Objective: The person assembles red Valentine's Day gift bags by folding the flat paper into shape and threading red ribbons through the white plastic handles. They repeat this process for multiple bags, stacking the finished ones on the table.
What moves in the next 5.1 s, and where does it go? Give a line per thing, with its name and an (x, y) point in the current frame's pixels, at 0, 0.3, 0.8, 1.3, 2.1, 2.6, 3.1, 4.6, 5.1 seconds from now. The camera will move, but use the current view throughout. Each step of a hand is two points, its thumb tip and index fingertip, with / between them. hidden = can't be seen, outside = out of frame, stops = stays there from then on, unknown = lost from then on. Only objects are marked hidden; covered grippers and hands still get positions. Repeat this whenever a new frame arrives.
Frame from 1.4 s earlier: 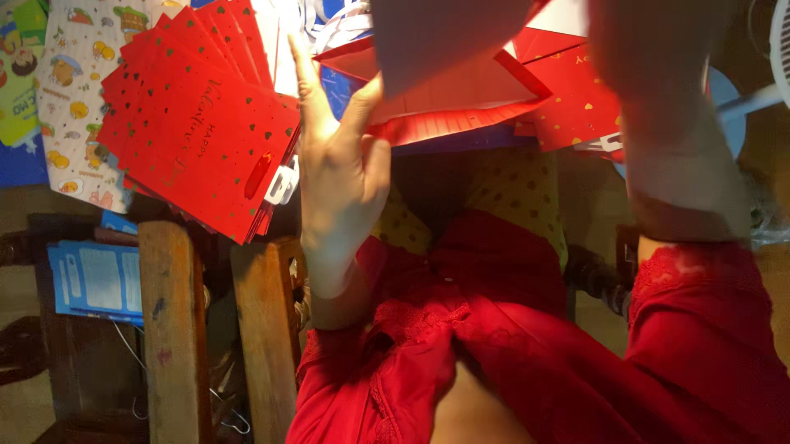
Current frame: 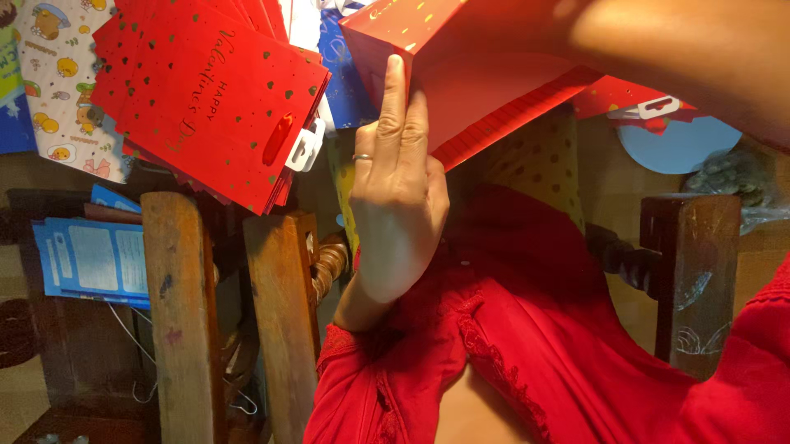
red Valentine's gift bag: (469, 68) (459, 64) (472, 51) (477, 91) (484, 38) (484, 65) (495, 83) (435, 79) (424, 79)
left hand: (412, 153)/(413, 96) (397, 146)/(397, 90) (427, 130)/(375, 63) (394, 84)/(347, 42) (403, 48)/(393, 2) (422, 68)/(415, 42) (418, 67)/(396, 10) (441, 122)/(438, 82) (470, 161)/(448, 94)
right hand: (492, 60)/(493, 53) (489, 58)/(489, 50) (531, 62)/(523, 51) unknown

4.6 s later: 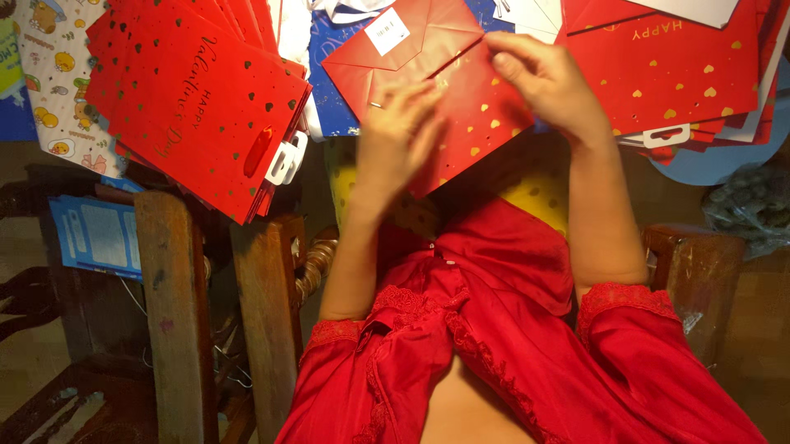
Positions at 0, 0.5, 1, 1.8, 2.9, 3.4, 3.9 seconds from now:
red Valentine's gift bag: (434, 84) (425, 81) (424, 74) (428, 95) (440, 117) (449, 122) (446, 121)
red ribbon: hidden hidden hidden (500, 116) (459, 177) (456, 181) (453, 142)
left hand: (438, 129)/(436, 89) (469, 168)/(449, 99) (473, 146)/(450, 99) (504, 131)/(500, 115) (445, 136)/(445, 126) (448, 150)/(446, 137) (435, 138)/(438, 134)

